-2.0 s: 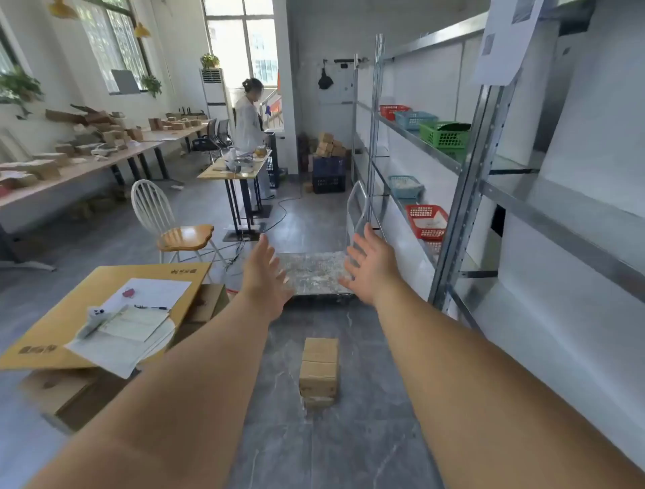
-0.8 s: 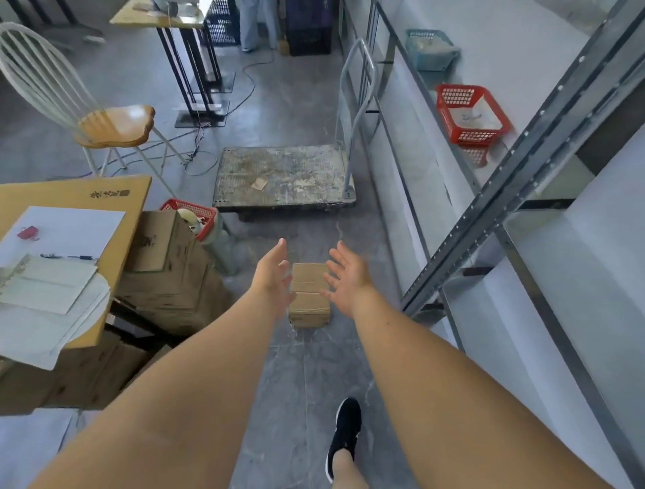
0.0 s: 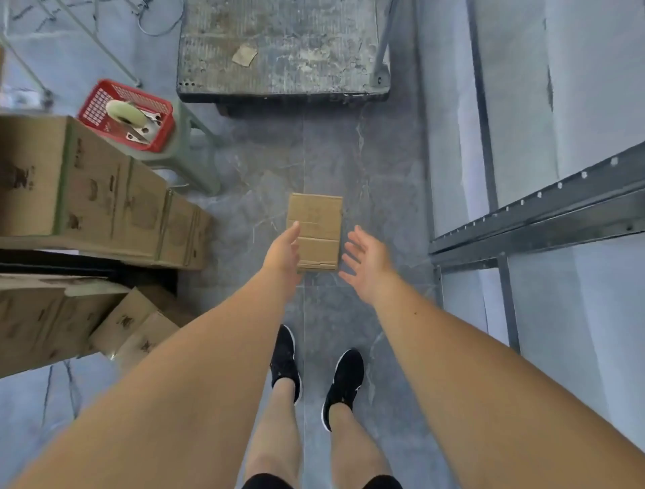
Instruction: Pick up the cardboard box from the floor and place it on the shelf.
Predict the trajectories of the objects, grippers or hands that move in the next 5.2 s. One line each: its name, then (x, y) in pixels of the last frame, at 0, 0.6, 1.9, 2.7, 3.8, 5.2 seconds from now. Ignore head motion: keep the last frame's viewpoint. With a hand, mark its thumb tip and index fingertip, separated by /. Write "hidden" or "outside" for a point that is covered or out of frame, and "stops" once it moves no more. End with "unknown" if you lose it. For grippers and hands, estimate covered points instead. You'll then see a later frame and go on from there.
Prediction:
brown cardboard box with 7786 label and yellow note: (315, 232) (315, 232) (315, 232) (319, 155) hidden hidden
left hand: (301, 221)/(301, 231) (287, 232)/(279, 236) (296, 233)/(288, 236) (287, 152)/(282, 163) unknown
right hand: (352, 228)/(345, 236) (335, 232)/(339, 238) (328, 234)/(335, 242) (340, 161)/(355, 172) unknown

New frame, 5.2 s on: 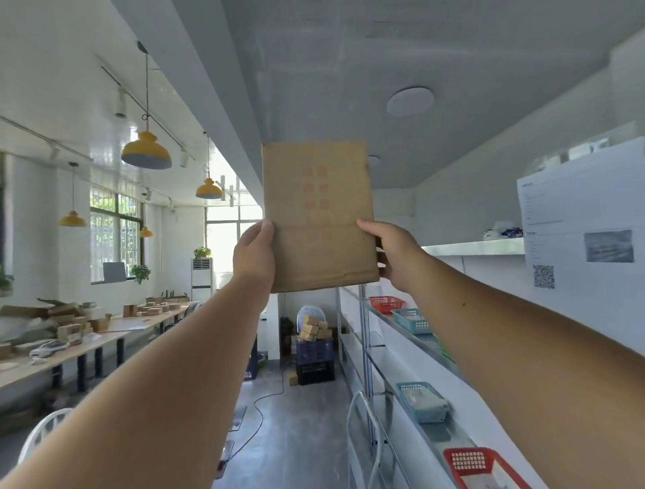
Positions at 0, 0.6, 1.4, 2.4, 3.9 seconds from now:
brown cardboard box with 7786 label and yellow note: (319, 216) (326, 214) (324, 248) (310, 285) (303, 315)
left hand: (264, 224)/(273, 222) (273, 223)/(291, 227) (258, 230)/(284, 241) (244, 273)/(274, 288) (256, 280)/(264, 287)
right hand: (355, 223)/(353, 231) (376, 199)/(364, 222) (382, 211)/(358, 238) (367, 254)/(345, 280) (357, 317)/(343, 302)

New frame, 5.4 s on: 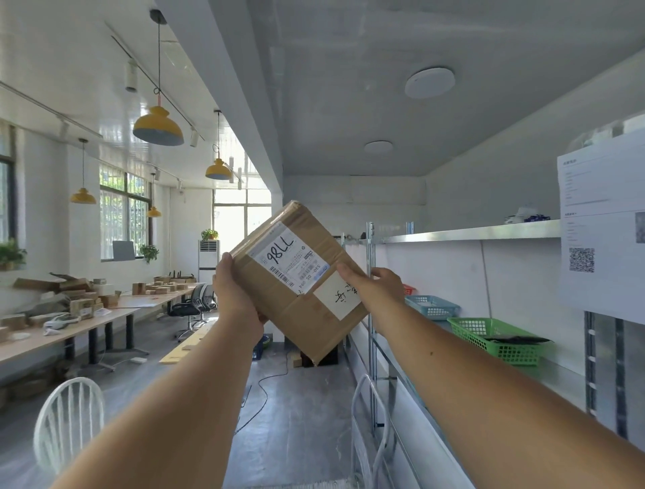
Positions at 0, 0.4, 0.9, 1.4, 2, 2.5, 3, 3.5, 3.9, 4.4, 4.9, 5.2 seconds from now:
brown cardboard box with 7786 label and yellow note: (298, 282) (299, 276) (309, 272) (327, 263) (313, 270) (321, 269) (320, 259) (310, 263) (309, 259) (310, 266) (310, 270) (313, 270)
left hand: (228, 254)/(242, 265) (213, 266)/(229, 273) (224, 280)/(254, 267) (249, 292)/(252, 275) (230, 241)/(266, 263) (256, 265)/(258, 272) (258, 301)/(253, 281) (250, 290)/(262, 273) (245, 260)/(266, 271) (254, 277)/(271, 276) (253, 273)/(267, 278) (249, 271)/(291, 281)
right hand: (338, 263)/(371, 268) (349, 260)/(341, 279) (360, 265)/(342, 292) (363, 271)/(363, 276) (362, 271)/(365, 270) (353, 271)/(353, 265) (337, 267)/(334, 268) (340, 263)/(332, 270) (350, 251)/(339, 262) (365, 251)/(333, 272) (369, 256)/(326, 277) (372, 259)/(330, 275)

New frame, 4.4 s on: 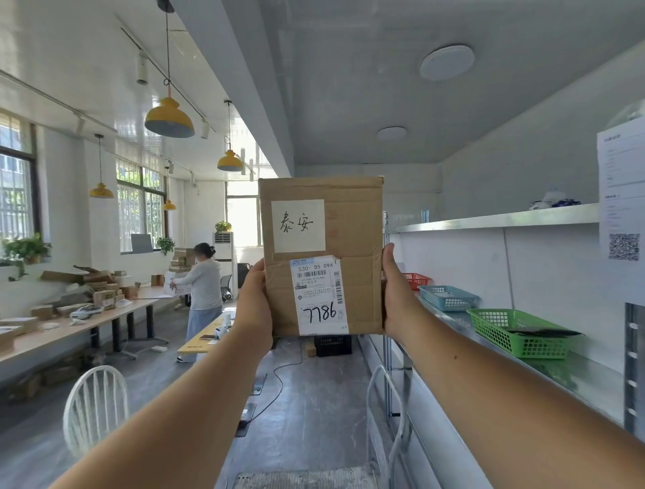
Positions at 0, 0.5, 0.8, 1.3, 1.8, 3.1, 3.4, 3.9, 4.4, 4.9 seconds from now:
brown cardboard box with 7786 label and yellow note: (324, 256) (325, 261) (327, 260) (337, 266) (364, 280) (524, 318) (607, 353) outside hidden hidden
left hand: (266, 269)/(284, 268) (265, 264)/(279, 270) (260, 263)/(304, 272) (270, 259)/(311, 271) (297, 271)/(338, 285) (430, 296)/(470, 317) (480, 316)/(531, 343) outside unknown
right hand: (383, 240)/(348, 263) (388, 245)/(341, 268) (390, 248)/(345, 266) (392, 255)/(357, 268) (424, 266)/(389, 283) (630, 305)/(568, 329) outside unknown

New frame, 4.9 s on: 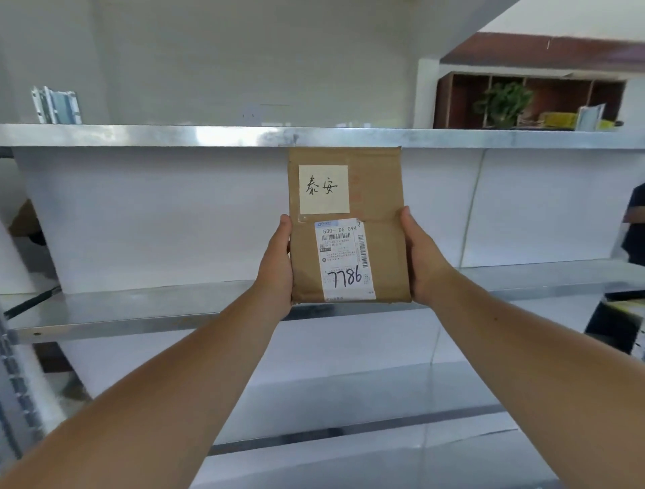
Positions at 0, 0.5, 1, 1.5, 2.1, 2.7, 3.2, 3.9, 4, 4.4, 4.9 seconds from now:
brown cardboard box with 7786 label and yellow note: (349, 225) (472, 238) (594, 237) (631, 227) (630, 215) outside outside outside outside outside outside
left hand: (284, 219)/(314, 227) (411, 226)/(432, 237) (537, 225)/(545, 237) (582, 217)/(593, 227) (589, 206)/(598, 215) outside outside outside outside outside outside
right hand: (399, 206)/(368, 229) (537, 223)/(487, 244) outside/(608, 244) outside/(637, 237) outside/(635, 223) outside outside outside outside outside outside

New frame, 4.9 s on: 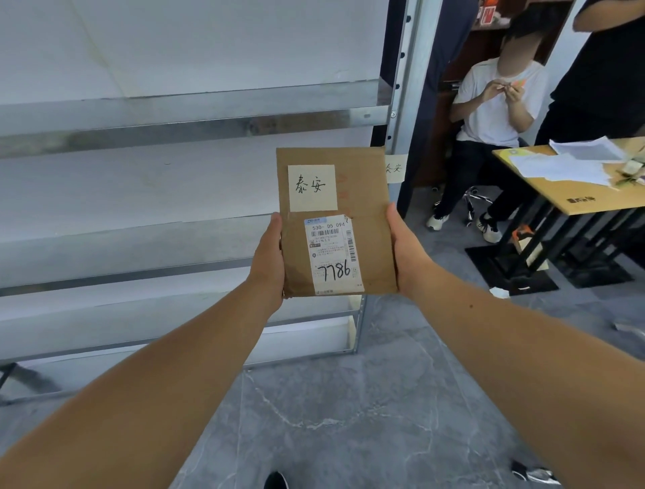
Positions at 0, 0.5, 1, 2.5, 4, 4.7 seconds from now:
brown cardboard box with 7786 label and yellow note: (336, 222) (322, 229) (300, 228) (270, 222) (268, 206) (271, 211)
left hand: (274, 219)/(309, 227) (264, 218)/(285, 234) (247, 220)/(276, 230) (230, 219)/(227, 234) (231, 214)/(234, 210) (226, 203)/(226, 217)
right hand: (385, 204)/(360, 227) (368, 212)/(344, 234) (338, 208)/(322, 230) (276, 225)/(303, 245) (288, 226)/(288, 229) (282, 222)/(286, 234)

